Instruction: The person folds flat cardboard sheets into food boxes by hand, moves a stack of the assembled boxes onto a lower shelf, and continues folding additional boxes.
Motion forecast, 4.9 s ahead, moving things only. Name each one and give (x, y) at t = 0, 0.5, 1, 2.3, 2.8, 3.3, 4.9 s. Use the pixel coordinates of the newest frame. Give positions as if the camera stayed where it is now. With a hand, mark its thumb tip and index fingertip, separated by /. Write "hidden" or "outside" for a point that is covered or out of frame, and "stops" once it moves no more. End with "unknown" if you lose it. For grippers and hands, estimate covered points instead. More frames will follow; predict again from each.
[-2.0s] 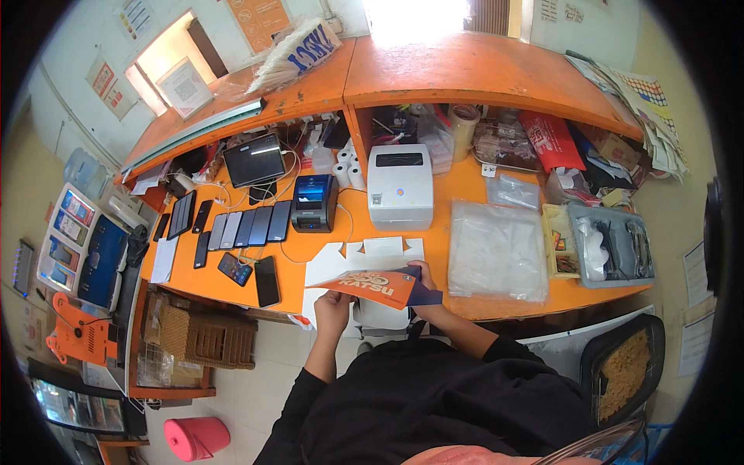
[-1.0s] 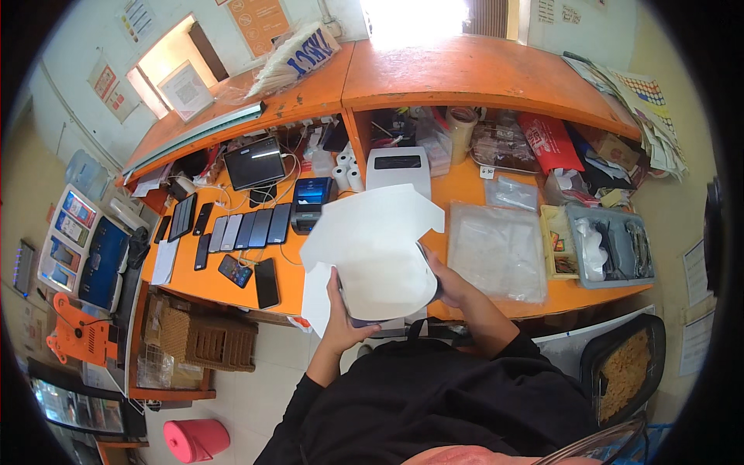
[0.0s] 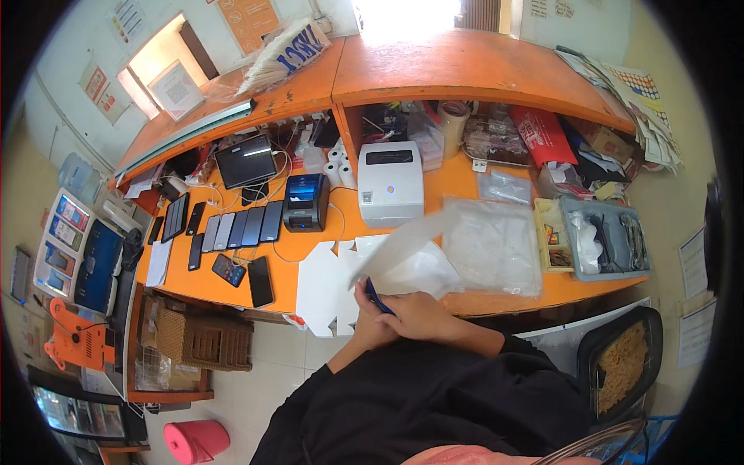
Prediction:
blue and orange cardboard food box: (407, 265) (486, 237) stops
blue and orange cardboard food box: (331, 285) (362, 281) (357, 281) (336, 277) (325, 265) (362, 290) (366, 295)
left hand: (412, 320)/(359, 283) (372, 329)/(373, 318) (363, 299)/(361, 302) (318, 276)/(330, 267) (351, 281)/(363, 280) (364, 305)/(365, 303) (343, 299)/(341, 292)
right hand: (384, 328)/(381, 302) (463, 264)/(469, 260) (402, 311)/(398, 292) (371, 326)/(354, 304) (369, 290)/(361, 265) (385, 273)/(376, 262) (386, 287)/(392, 262)

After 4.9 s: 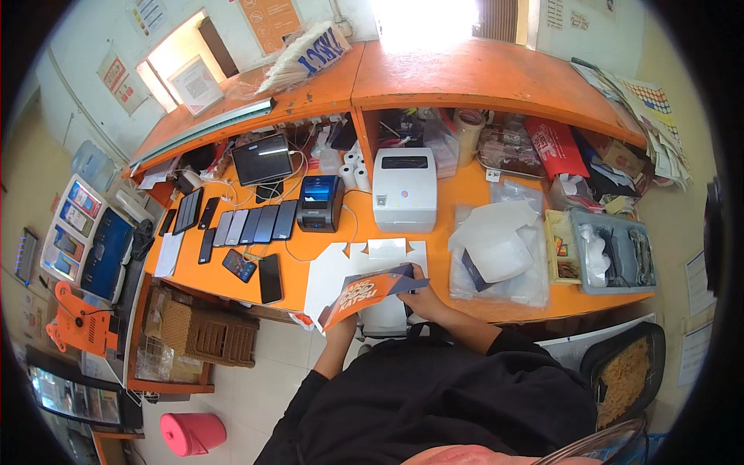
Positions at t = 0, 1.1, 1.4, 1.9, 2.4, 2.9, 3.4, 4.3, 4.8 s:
blue and orange cardboard food box: (374, 298) (374, 253) (386, 242) (500, 251) (504, 233) (497, 244) stops
blue and orange cardboard food box: (349, 263) (349, 263) (349, 263) (349, 263) (349, 263) (349, 263) (349, 263) (374, 276) (374, 279)
left hand: (351, 301)/(350, 294) (379, 320)/(333, 271) (374, 308)/(339, 263) (483, 307)/(448, 245) (473, 295)/(477, 285) (470, 288)/(474, 278) (465, 285)/(472, 279) (384, 317)/(386, 313) (364, 287)/(366, 289)
right hand: (395, 291)/(401, 266) (412, 303)/(420, 238) (429, 289)/(439, 228) (456, 305)/(466, 276) (486, 264)/(490, 261) (472, 268)/(475, 270) (465, 267)/(472, 277) (402, 328)/(399, 313) (398, 289)/(401, 283)

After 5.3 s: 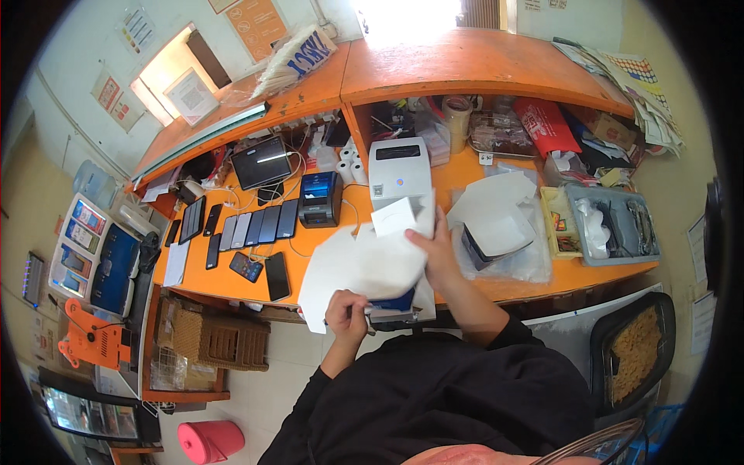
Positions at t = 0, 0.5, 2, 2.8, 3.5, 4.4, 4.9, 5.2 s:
blue and orange cardboard food box: (370, 265) (308, 336) (432, 387) (370, 338) (334, 350) (416, 249) (539, 245) (507, 210)
left hand: (362, 297)/(362, 299) (298, 328)/(314, 316) (441, 410)/(450, 401) (380, 364)/(377, 341) (312, 343)/(306, 345) (409, 312)/(367, 247) (492, 291)/(486, 234) (475, 267)/(479, 259)
right hand: (412, 232)/(425, 201) (349, 382)/(327, 348) (453, 404)/(453, 398) (403, 356)/(418, 324) (362, 352)/(370, 324) (456, 301)/(483, 242) (526, 268)/(527, 258) (505, 230)/(506, 226)

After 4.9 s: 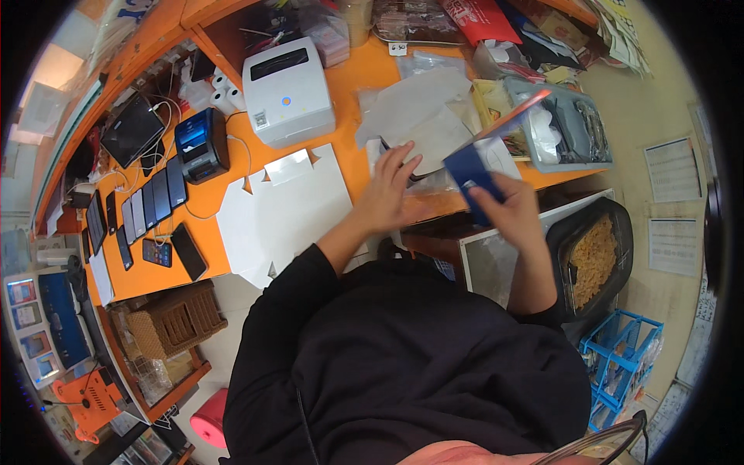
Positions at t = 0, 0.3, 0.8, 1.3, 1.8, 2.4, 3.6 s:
blue and orange cardboard food box: (486, 163) (439, 120) (411, 115) (418, 122) stops
left hand: (430, 217)/(414, 155) (403, 181)/(406, 171) (402, 187)/(400, 178) (397, 183)/(402, 176) (403, 189)/(401, 181) outside (131, 381)/(131, 381)
right hand: (472, 194)/(471, 178) (441, 149)/(440, 141) (409, 160)/(409, 158) (399, 160)/(401, 163) (410, 153)/(409, 137) (323, 255)/(312, 245) (335, 234)/(333, 231)

